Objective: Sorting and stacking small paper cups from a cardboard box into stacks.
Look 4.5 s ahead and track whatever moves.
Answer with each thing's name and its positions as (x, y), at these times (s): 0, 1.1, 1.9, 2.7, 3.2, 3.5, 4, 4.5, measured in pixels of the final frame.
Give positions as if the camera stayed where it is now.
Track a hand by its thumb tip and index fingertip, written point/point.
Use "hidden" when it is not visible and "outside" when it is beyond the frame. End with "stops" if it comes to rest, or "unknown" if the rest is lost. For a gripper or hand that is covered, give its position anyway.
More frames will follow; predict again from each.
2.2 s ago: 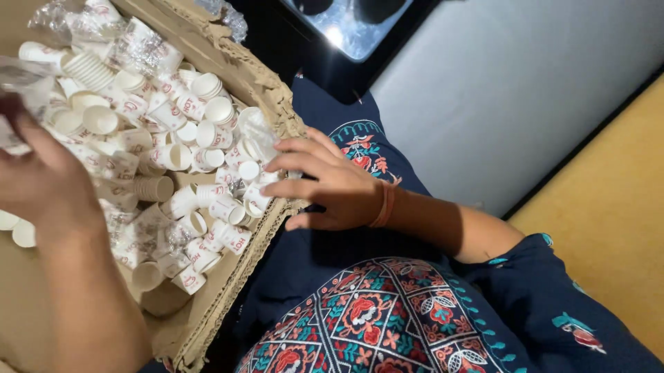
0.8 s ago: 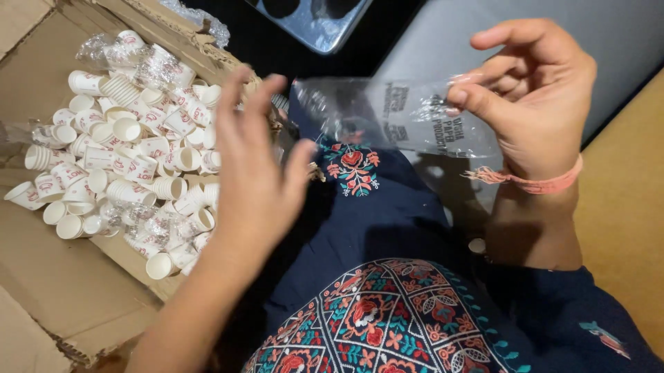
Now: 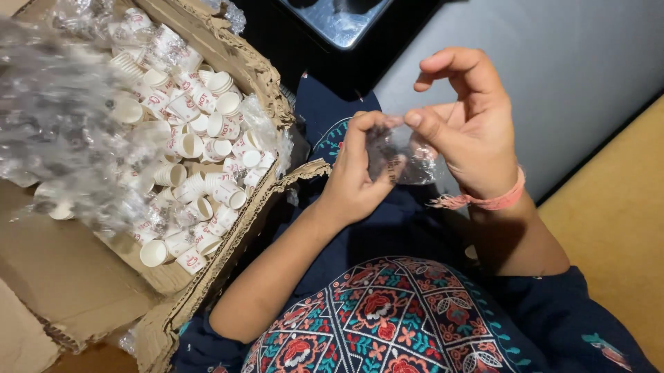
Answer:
clear printed plastic sleeve: (403, 153) (400, 133) (366, 179) (113, 361) (156, 211) (133, 183) (170, 233) (166, 201)
left hand: (402, 162)/(388, 119) (395, 167)/(398, 151) (378, 141)/(347, 120) (174, 284)/(51, 281) (200, 219)/(91, 193) (190, 202)/(96, 165) (221, 246)/(120, 220) (210, 225)/(108, 179)
right hand: (416, 108)/(437, 65) (427, 101)/(425, 61) (394, 152)/(415, 112) (306, 48)/outside (301, 48)/outside (310, 37)/outside outside (335, 30)/outside

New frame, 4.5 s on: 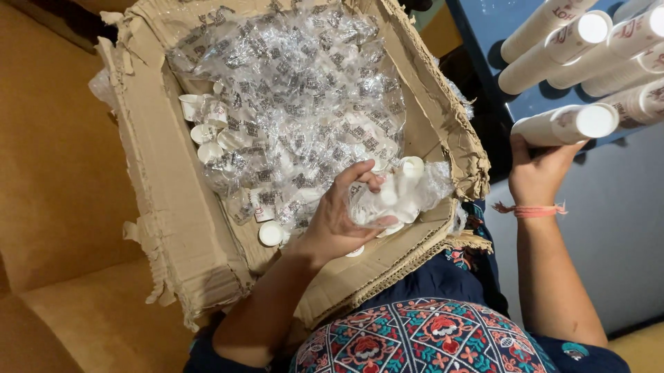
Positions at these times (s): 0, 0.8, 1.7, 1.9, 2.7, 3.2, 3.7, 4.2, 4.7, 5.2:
clear printed plastic sleeve: (389, 197) (370, 192) (367, 209) (369, 210) (366, 205) (361, 211) (347, 213) (355, 213) (359, 214) (351, 206)
stack of white paper cups: (560, 125) (443, 202) (400, 220) (394, 221) (369, 217) (363, 216) (334, 222) (340, 224) (344, 226) (337, 216)
left hand: (396, 229)/(374, 165) (371, 207)/(343, 162) (359, 198)/(387, 170) (364, 205)/(393, 175) (378, 216)/(352, 157) (390, 229)/(351, 164) (384, 226)/(330, 164) (378, 222)/(338, 172) (380, 222)/(349, 172) (379, 216)/(341, 160)
right hand: (515, 141)/(583, 121) (440, 222)/(450, 174) (443, 236)/(426, 191) (429, 239)/(414, 196) (393, 228)/(415, 196) (378, 230)/(388, 207) (351, 243)/(358, 218) (341, 250)/(355, 217) (347, 253)/(352, 215) (360, 224)/(361, 187)

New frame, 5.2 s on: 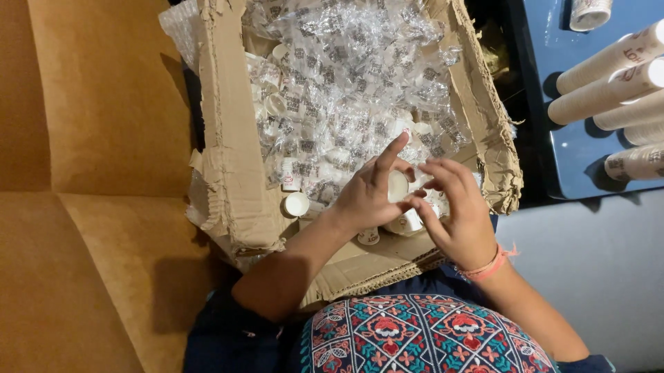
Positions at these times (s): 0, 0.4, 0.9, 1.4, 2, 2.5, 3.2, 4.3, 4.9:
clear printed plastic sleeve: (400, 185) (411, 192) (422, 207) (424, 217) (413, 204) (410, 198) (421, 201) (617, 178) (651, 176)
stack of white paper cups: (397, 186) (407, 193) (421, 208) (421, 218) (412, 205) (410, 198) (421, 201) (617, 178) (651, 176)
left hand: (415, 204)/(406, 138) (422, 214)/(413, 146) (427, 237)/(413, 150) (418, 245)/(424, 160) (417, 223)/(425, 150) (416, 219)/(416, 142) (423, 222)/(424, 141) (428, 201)/(418, 140) (420, 196)/(411, 140)
right hand: (409, 203)/(420, 168) (432, 193)/(432, 186) (451, 201)/(451, 195) (452, 203)/(454, 197) (425, 203)/(435, 188) (424, 215)/(422, 196) (451, 198)/(454, 178) (562, 178)/(611, 169) (593, 179)/(645, 178)

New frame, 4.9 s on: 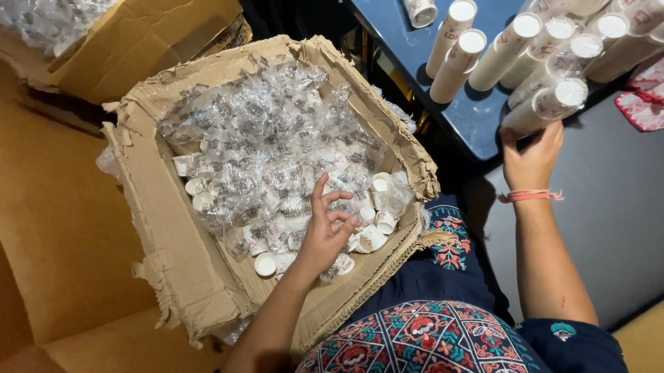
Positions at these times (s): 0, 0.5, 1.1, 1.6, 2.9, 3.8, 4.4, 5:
clear printed plastic sleeve: (542, 110) (525, 121) stops
stack of white paper cups: (542, 110) (525, 121) stops
clear printed plastic sleeve: hidden hidden (346, 211) (333, 191) (336, 194) (343, 202) (357, 212) (365, 209)
left hand: (353, 218)/(324, 175) (323, 200)/(293, 170) (315, 202)/(291, 176) (316, 196)/(289, 174) (296, 194)/(259, 175) (338, 222)/(330, 217) (350, 234)/(340, 178) (347, 223)/(329, 184)
right hand: (503, 132)/(540, 114) (509, 154)/(562, 127) (359, 222)/(346, 207) (352, 194)/(346, 185) (367, 194)/(376, 205) (369, 221)/(342, 209) (366, 227)/(363, 216) (430, 169)/(447, 144)

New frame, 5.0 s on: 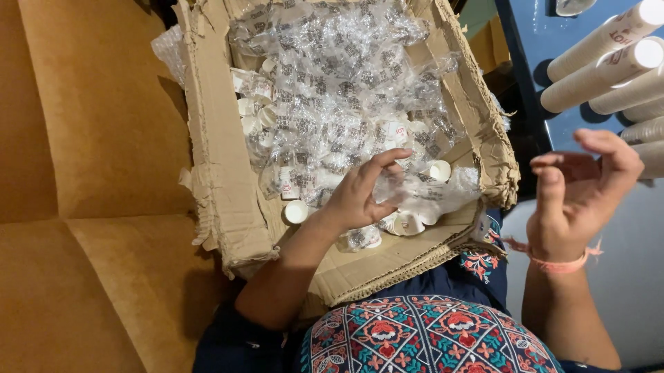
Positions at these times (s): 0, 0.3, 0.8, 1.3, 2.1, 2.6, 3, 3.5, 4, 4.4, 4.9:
clear printed plastic sleeve: (427, 193) (424, 196) (428, 187) (423, 184) (415, 185) (415, 187) (405, 188) (393, 193) (389, 190) (391, 194) (388, 184)
stack of white paper cups: (600, 77) (600, 77) (600, 77) (599, 81) (546, 153) (499, 176) (477, 176) (454, 185) (452, 185) (444, 192) (428, 216)
left hand: (407, 199)/(407, 153) (411, 206)/(408, 159) (408, 204)/(409, 156) (408, 203)/(402, 150) (406, 203)/(399, 147) (402, 193)/(400, 144) (396, 200)/(405, 145) (407, 211)/(411, 168) (411, 214)/(411, 164) (412, 221)/(413, 165) (399, 221)/(412, 164)
right hand: (535, 176)/(571, 156) (481, 198)/(514, 177) (546, 158)/(589, 140) (541, 110)/(597, 85) (507, 158)/(540, 125) (523, 186)/(530, 147) (518, 189)/(502, 155) (487, 198)/(479, 170) (490, 199)/(481, 174) (476, 218)/(469, 180) (449, 229)/(422, 184)

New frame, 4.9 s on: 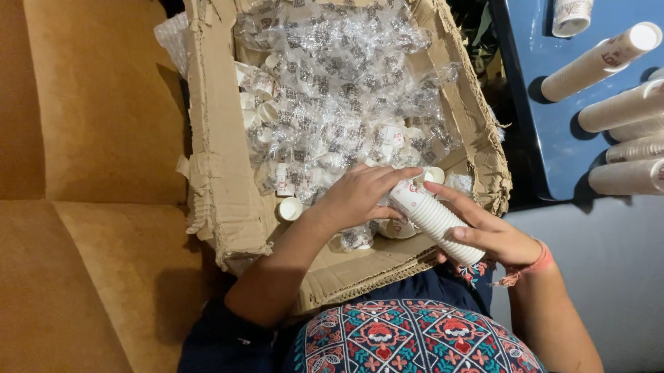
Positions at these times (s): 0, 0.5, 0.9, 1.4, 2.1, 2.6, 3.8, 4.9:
clear printed plastic sleeve: (392, 186) (399, 176) (397, 141) (396, 137) (399, 135) (403, 132) (399, 130) (382, 111)
stack of white paper cups: (436, 220) (432, 224) (436, 205) (430, 208) (420, 201) (416, 200) (417, 194) (400, 176)
left hand: (402, 224)/(419, 168) (406, 231)/(420, 160) (404, 182)/(401, 153) (396, 171)/(396, 163) (398, 176)/(398, 170) (380, 172)/(360, 119) (418, 206)/(422, 188) (393, 171)/(409, 168)
right hand: (455, 234)/(428, 188) (434, 227)/(415, 185) (431, 221)/(438, 170) (423, 222)/(429, 174) (413, 215)/(433, 174) (412, 219)/(433, 181) (414, 216)/(430, 174) (400, 199)/(416, 160)

